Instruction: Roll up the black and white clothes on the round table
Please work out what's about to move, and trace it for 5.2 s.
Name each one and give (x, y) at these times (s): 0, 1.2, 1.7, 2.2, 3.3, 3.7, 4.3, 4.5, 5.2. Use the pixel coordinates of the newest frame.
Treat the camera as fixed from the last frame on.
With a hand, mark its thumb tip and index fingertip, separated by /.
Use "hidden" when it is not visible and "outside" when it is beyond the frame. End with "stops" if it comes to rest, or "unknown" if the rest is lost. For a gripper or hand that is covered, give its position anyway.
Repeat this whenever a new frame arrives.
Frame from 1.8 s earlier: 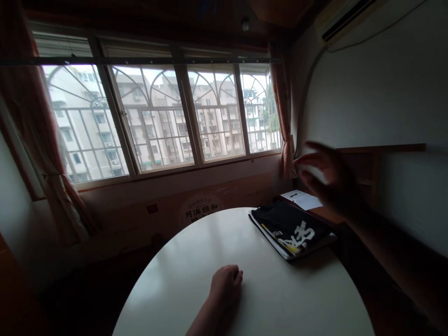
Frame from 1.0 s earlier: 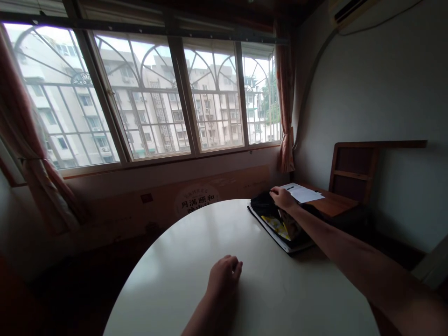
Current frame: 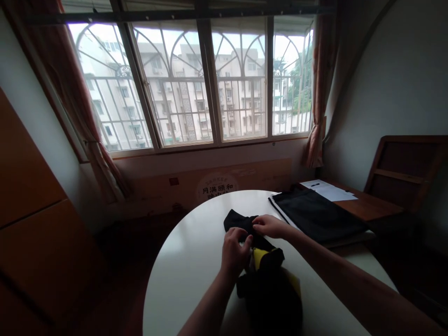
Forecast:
black T-shirt with yellow and white print: (265, 266) (269, 246) (272, 282) (276, 329) (231, 297) (238, 284) (227, 299) (228, 299) (219, 272)
left hand: (250, 236)/(248, 235) (219, 214)/(220, 219) unknown
right hand: (250, 225)/(253, 228) (289, 204)/(284, 210) unknown

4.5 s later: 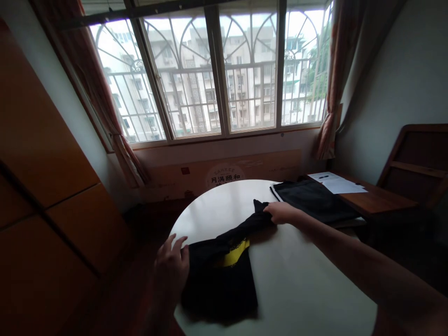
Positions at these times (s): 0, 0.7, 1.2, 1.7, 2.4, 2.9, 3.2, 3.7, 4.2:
black T-shirt with yellow and white print: (224, 257) (219, 239) (234, 222) (188, 234) (195, 224) (194, 222) (189, 226) (198, 223) (198, 223)
black T-shirt with grey print: (315, 202) (315, 202) (315, 202) (315, 202) (315, 202) (315, 202) (315, 202) (314, 199) (265, 238)
left hand: (191, 250)/(192, 241) (186, 247)/(190, 239) (231, 226)/(234, 215) (187, 216)/(183, 210) (205, 198)/(198, 196) (198, 246)/(195, 230) (183, 246)/(190, 235) (253, 218)/(256, 225) (249, 223)/(250, 217)
right hand: (273, 219)/(261, 211) (266, 211)/(253, 202) (268, 224)/(261, 219) (263, 226)/(255, 225) (266, 222)/(259, 223) (285, 206)/(279, 204) (298, 205)/(302, 197) (304, 196)/(304, 199) (256, 259)/(250, 257)

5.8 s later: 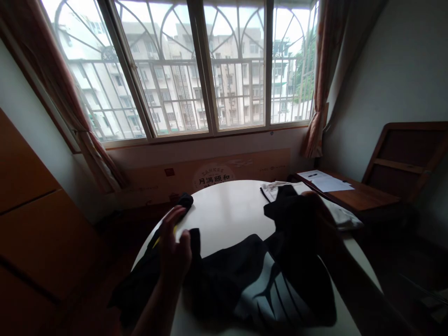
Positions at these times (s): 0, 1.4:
black T-shirt with grey print: (270, 275) (259, 268)
left hand: (186, 227)/(182, 208) (251, 267)/(250, 242)
right hand: (294, 209)/(285, 207) (280, 229)/(271, 227)

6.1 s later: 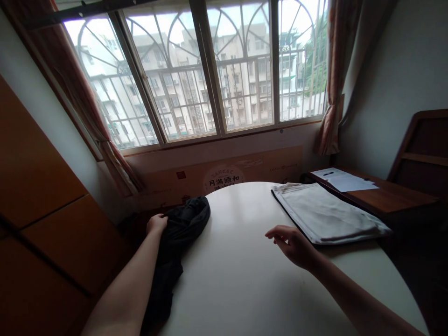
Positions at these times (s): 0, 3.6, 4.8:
right hand: (276, 239)/(266, 239) (295, 214)/(305, 184) (261, 250)/(252, 241)

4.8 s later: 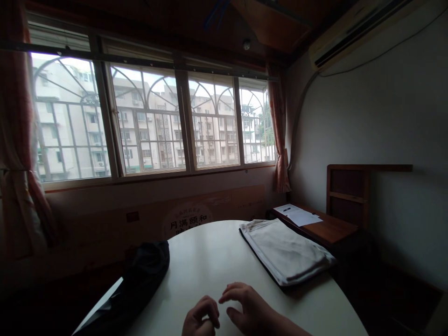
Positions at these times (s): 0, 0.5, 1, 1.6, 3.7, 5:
off-white garment: (286, 249) (286, 249) (286, 249) (286, 249) (214, 318) outside
right hand: (231, 314)/(221, 302) (257, 258)/(249, 249) (266, 258)/(261, 251) (271, 262)/(266, 255) (234, 298)/(231, 272) unknown

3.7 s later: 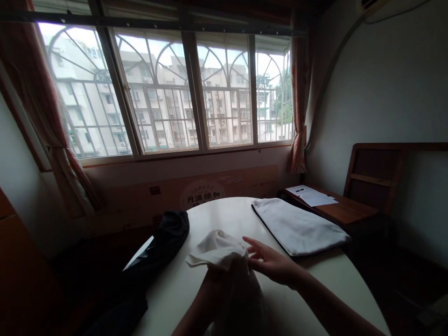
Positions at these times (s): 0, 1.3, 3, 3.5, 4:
off-white garment: (230, 271) (265, 294) (251, 300) (255, 304) (228, 320)

